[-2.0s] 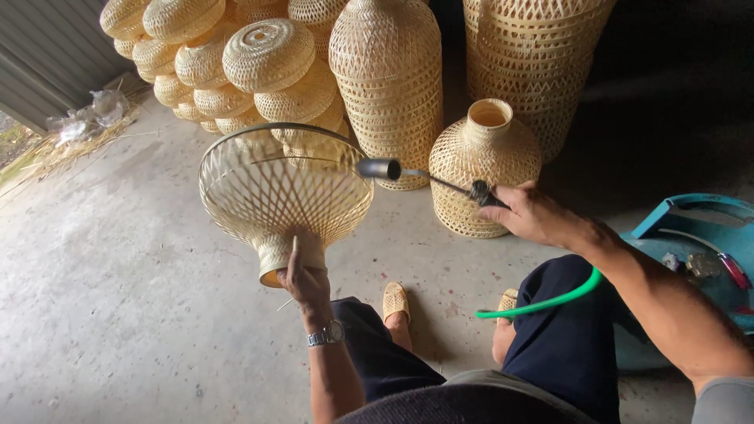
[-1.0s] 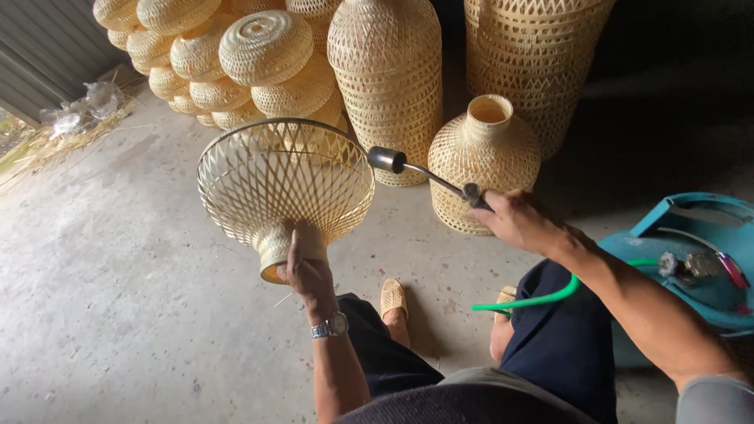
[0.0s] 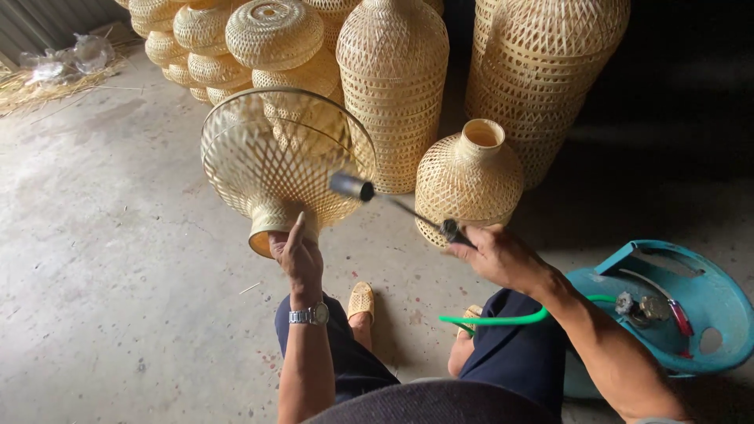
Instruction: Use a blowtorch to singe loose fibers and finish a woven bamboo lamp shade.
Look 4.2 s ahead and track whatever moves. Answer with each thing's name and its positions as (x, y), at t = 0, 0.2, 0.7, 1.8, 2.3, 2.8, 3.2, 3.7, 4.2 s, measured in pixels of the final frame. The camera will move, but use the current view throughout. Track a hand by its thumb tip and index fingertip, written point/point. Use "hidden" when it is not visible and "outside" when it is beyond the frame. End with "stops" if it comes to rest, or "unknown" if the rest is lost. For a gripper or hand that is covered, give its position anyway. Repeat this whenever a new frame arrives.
flared woven bamboo lamp shade: (286, 165) (283, 166) (293, 170) (287, 154) (295, 153) (304, 163) (309, 166) (320, 162) (365, 178)
blowtorch with green hose: (410, 212) (422, 187) (413, 186) (413, 187) (425, 157) (421, 189) (451, 165) (434, 139) (436, 114)
left hand: (297, 218)/(280, 202) (281, 217)/(272, 204) (308, 224)/(300, 213) (314, 224)/(306, 227) (309, 233)/(313, 220) (312, 226)/(307, 223) (304, 233)/(305, 229) (302, 243)/(306, 242) (328, 265)/(332, 259)
right hand: (447, 249)/(460, 240) (453, 226)/(471, 224) (453, 213)/(475, 204) (455, 216)/(480, 207) (463, 191)/(485, 184) (464, 220)/(476, 207) (491, 196)/(516, 196) (464, 181)/(467, 173) (441, 158)/(446, 160)

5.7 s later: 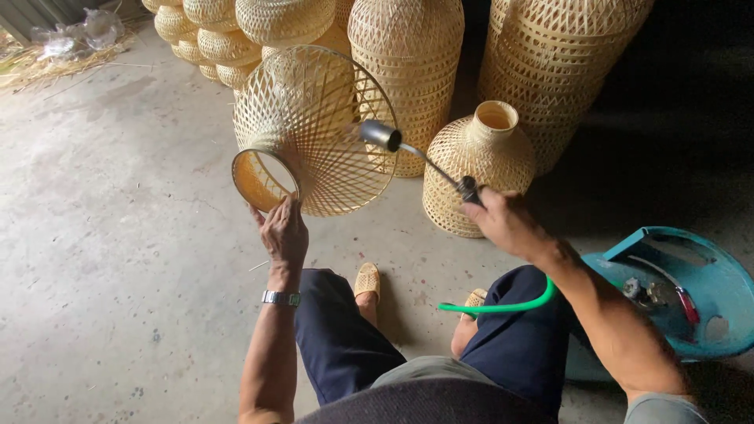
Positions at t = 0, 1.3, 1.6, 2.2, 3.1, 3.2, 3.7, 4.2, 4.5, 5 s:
flared woven bamboo lamp shade: (313, 133) (379, 165) (334, 145) (316, 133) (342, 154) (364, 163) (404, 170) (404, 170) (334, 148) (318, 131)
blowtorch with green hose: (432, 165) (461, 118) (449, 170) (450, 151) (468, 121) (477, 112) (485, 99) (475, 109) (455, 158) (415, 185)
left hand: (297, 203)/(295, 194) (342, 220)/(340, 214) (319, 202)/(317, 202) (313, 203)/(309, 197) (315, 227)/(321, 217) (328, 239)/(332, 230) (357, 253)/(367, 244) (364, 233)/(364, 230) (326, 206)/(323, 202) (323, 204)/(320, 201)
right hand: (464, 208)/(476, 206) (467, 173)/(471, 176) (480, 215)/(492, 210) (473, 197)/(485, 196) (480, 180)/(491, 182) (478, 167)/(481, 168) (477, 152)/(489, 157) (470, 161)/(479, 165) (482, 210)/(499, 217) (442, 229)/(457, 224)

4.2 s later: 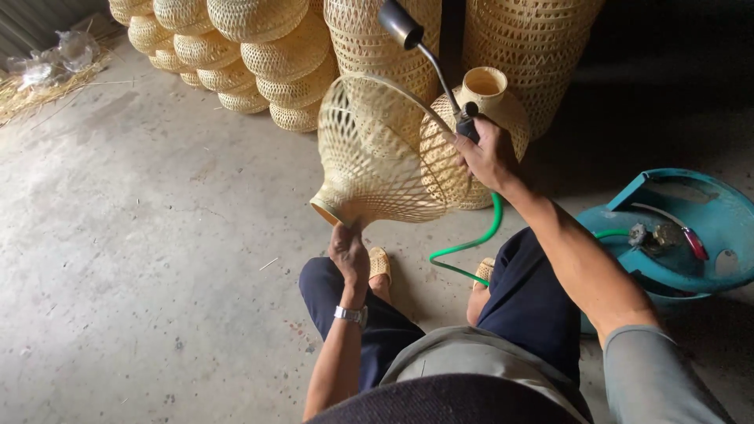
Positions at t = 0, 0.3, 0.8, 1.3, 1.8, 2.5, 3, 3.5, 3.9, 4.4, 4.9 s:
flared woven bamboo lamp shade: (386, 155) (315, 144) (297, 129) (308, 126) (377, 140) (325, 134) (300, 119) (316, 130) (333, 138) (353, 149) (363, 155)
blowtorch with green hose: (445, 85) (434, 136) (398, 167) (411, 153) (456, 65) (442, 121) (405, 171) (433, 141) (427, 129) (439, 90) (420, 110)
left hand: (358, 222)/(358, 219) (316, 202)/(313, 198) (313, 200)/(310, 198) (311, 206)/(310, 197) (335, 236)/(342, 224) (318, 205)/(313, 218) (305, 197)/(303, 201) (303, 215)/(308, 201) (314, 216)/(318, 202) (328, 221)/(333, 210) (333, 226)/(339, 211)
right hand: (448, 137)/(457, 139) (466, 183)/(484, 186) (430, 205)/(444, 198) (448, 188)/(464, 180) (454, 115)/(462, 118) (470, 172)/(485, 178) (442, 214)/(457, 206) (478, 172)/(484, 165) (471, 155)/(500, 153) (476, 112)/(498, 99) (462, 129)/(480, 111)

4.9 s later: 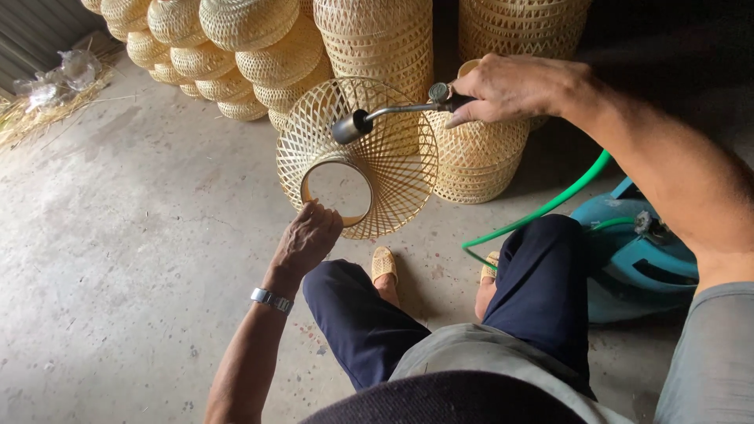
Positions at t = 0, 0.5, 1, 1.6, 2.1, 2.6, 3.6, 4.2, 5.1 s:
flared woven bamboo lamp shade: (356, 158) (342, 154) (335, 155) (344, 164) (311, 149) (270, 148) (266, 169) (301, 179) (346, 184)
blowtorch with green hose: (406, 108) (417, 118) (414, 96) (421, 93) (395, 142) (412, 148) (487, 110) (442, 96) (373, 98)
left hand: (331, 230)/(336, 215) (318, 224)/(321, 215) (332, 233)/(335, 225) (323, 220)/(329, 212) (302, 197)/(298, 190) (278, 211)/(281, 198) (287, 189)/(293, 175) (278, 205)/(284, 189) (318, 205)/(318, 191)
right hand: (450, 124)/(468, 105) (466, 138)/(491, 126) (450, 117)/(477, 101) (458, 116)/(493, 103) (439, 168)/(463, 157) (460, 187)/(474, 177) (537, 145)/(540, 155) (481, 129)/(498, 136) (422, 135)/(437, 137)

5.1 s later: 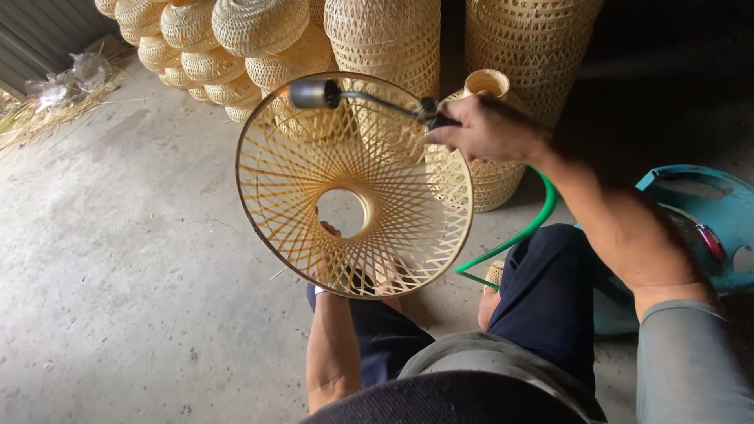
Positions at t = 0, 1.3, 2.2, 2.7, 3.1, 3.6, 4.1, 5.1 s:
flared woven bamboo lamp shade: (352, 188) (272, 156) (342, 168) (372, 186) (364, 184) (343, 171) (326, 160) (348, 179)
blowtorch with green hose: (384, 104) (464, 178) (433, 170) (429, 139) (434, 135) (444, 151) (432, 134) (394, 143)
left hand: (324, 208)/(324, 195) (223, 208)/(225, 194) (267, 212)/(277, 206) (307, 224)/(310, 217) (303, 224)/(307, 217) (303, 214)/(273, 210) (265, 220)/(270, 208) (264, 268)/(279, 241)
right hand: (432, 141)/(447, 144) (509, 201)/(529, 197) (501, 195)/(510, 205) (465, 175)/(489, 171) (468, 171)/(486, 167) (476, 182)/(498, 171) (463, 168)/(481, 164) (439, 179)/(446, 164)

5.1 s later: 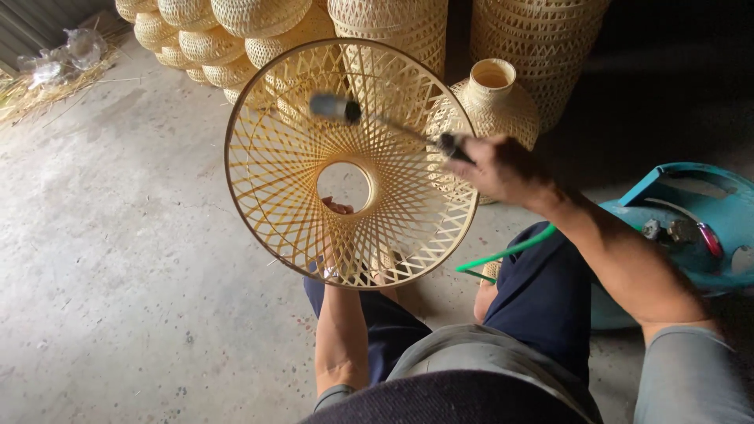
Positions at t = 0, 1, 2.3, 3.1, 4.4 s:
flared woven bamboo lamp shade: (351, 165) (436, 195) (295, 114) (328, 116) (374, 119)
blowtorch with green hose: (401, 128) (432, 58) (417, 172) (453, 104) (391, 145)
left hand: (265, 251)/(280, 224) (349, 240)/(353, 226) (251, 208)/(222, 191) (270, 210)/(248, 195) (300, 209)/(284, 191)
right hand: (445, 166)/(452, 152) (479, 93)/(487, 87) (448, 205)/(463, 195) (471, 152)/(487, 148) (429, 179)/(444, 168)

